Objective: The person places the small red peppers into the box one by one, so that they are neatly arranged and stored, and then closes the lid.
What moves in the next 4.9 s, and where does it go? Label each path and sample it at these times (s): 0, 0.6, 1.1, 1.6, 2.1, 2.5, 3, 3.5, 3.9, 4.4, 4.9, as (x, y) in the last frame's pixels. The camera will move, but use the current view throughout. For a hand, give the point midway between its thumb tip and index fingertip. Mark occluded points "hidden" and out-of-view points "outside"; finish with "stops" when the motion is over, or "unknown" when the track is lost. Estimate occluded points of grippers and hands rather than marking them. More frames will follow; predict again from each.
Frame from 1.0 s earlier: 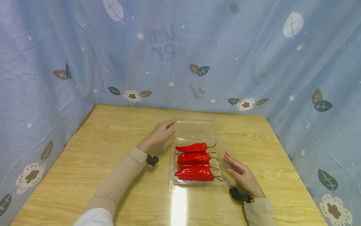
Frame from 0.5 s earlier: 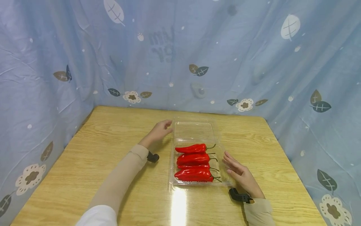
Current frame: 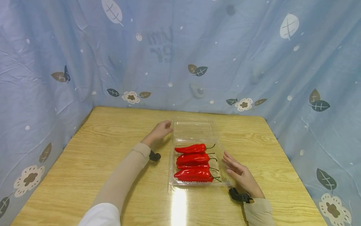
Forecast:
clear plastic clamshell box lid: (193, 130) (193, 130) (193, 129) (193, 128) (194, 127) (196, 126) (196, 124) (197, 123) stops

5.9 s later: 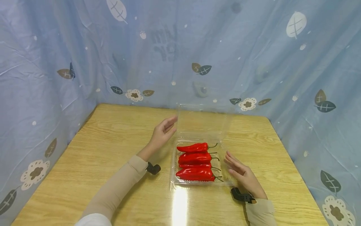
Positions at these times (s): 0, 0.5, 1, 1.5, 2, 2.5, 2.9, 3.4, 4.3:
clear plastic clamshell box lid: (202, 122) (204, 126) (207, 133) (206, 143) (204, 151) (203, 156) (202, 159) stops
left hand: (176, 124) (176, 131) (175, 140) (174, 147) (173, 151) (172, 156) (177, 161) (181, 167) (174, 162)
right hand: (229, 165) (230, 165) (230, 165) (230, 164) (232, 162) (240, 157) (233, 165) (232, 168) (233, 168)

